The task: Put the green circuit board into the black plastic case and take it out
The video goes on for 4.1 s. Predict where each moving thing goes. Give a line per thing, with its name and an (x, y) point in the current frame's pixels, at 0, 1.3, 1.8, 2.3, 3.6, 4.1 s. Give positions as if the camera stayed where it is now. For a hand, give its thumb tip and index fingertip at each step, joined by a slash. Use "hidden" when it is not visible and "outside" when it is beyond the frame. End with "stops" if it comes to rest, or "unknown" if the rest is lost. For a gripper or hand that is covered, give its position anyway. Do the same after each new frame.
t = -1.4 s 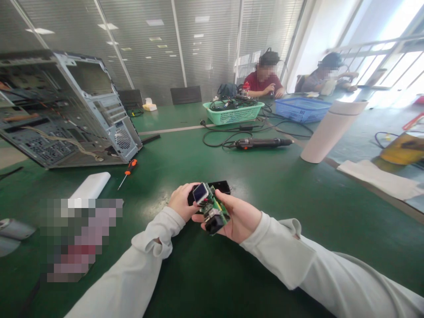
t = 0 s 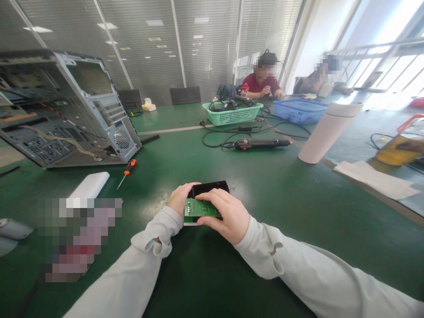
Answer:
green circuit board: (203, 209) hidden hidden hidden (394, 207) (394, 207)
black plastic case: (209, 190) (210, 193) (210, 193) (211, 193) (221, 191) (217, 202)
left hand: (197, 199)/(200, 186) (206, 203)/(201, 187) (206, 203)/(201, 187) (205, 204)/(203, 188) (207, 196)/(199, 199) (199, 190)/(203, 199)

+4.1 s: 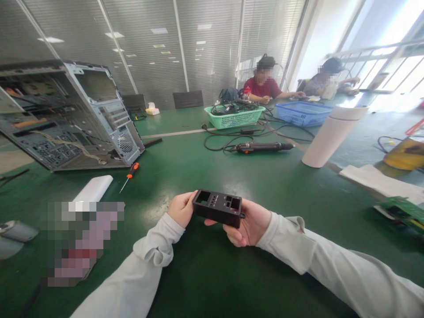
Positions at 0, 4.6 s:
left hand: (200, 194)/(205, 204) (190, 188)/(192, 189)

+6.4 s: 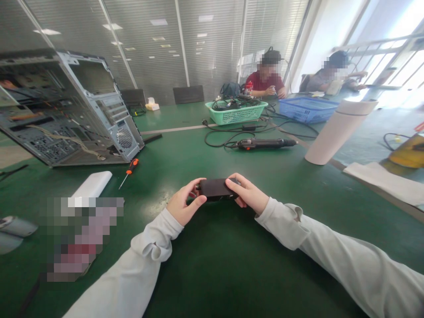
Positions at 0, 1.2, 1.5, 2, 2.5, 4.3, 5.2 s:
green circuit board: hidden hidden hidden (210, 189) (209, 189) hidden (225, 216)
black plastic case: (217, 189) (217, 190) (215, 189) (211, 193) (208, 193) (198, 194) (207, 192)
right hand: (224, 180)/(227, 185) (226, 179)/(225, 187) (224, 189)/(226, 179) (221, 198)/(220, 180) (209, 192)/(206, 180) unknown

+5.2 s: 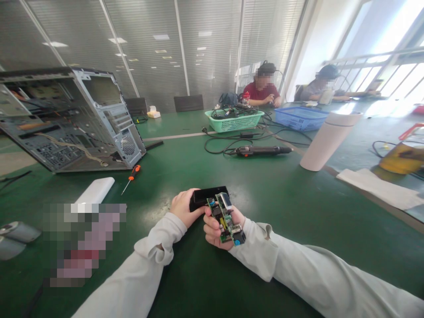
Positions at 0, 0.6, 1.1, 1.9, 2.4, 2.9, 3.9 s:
green circuit board: (225, 219) (219, 208) (256, 204) (343, 197) stops
black plastic case: (207, 197) (207, 198) (210, 199) (210, 199) (213, 198) (214, 189) (219, 196)
left hand: (203, 207)/(201, 193) (205, 208)/(201, 194) (205, 208)/(201, 194) (205, 208)/(201, 194) (203, 204)/(202, 190) (200, 194)/(196, 178) (193, 190)/(196, 192)
right hand: (210, 204)/(208, 212) (215, 202)/(226, 203) unknown

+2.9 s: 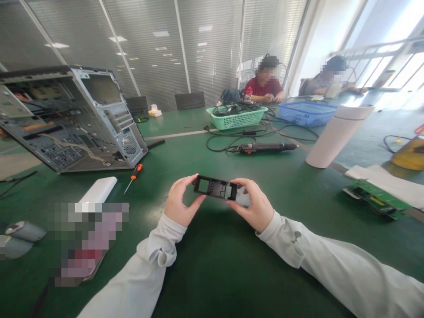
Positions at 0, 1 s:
black plastic case: (216, 188) (221, 195)
left hand: (202, 194)/(197, 177) (195, 190)/(198, 191)
right hand: (230, 197)/(232, 185) (234, 183)/(222, 205)

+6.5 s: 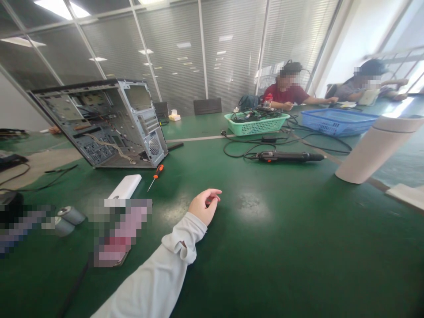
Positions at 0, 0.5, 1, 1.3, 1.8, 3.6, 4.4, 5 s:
left hand: (214, 200)/(221, 194) (215, 200)/(221, 193) (216, 198)/(221, 193) (215, 191)/(220, 186) (223, 198)/(220, 184) unknown

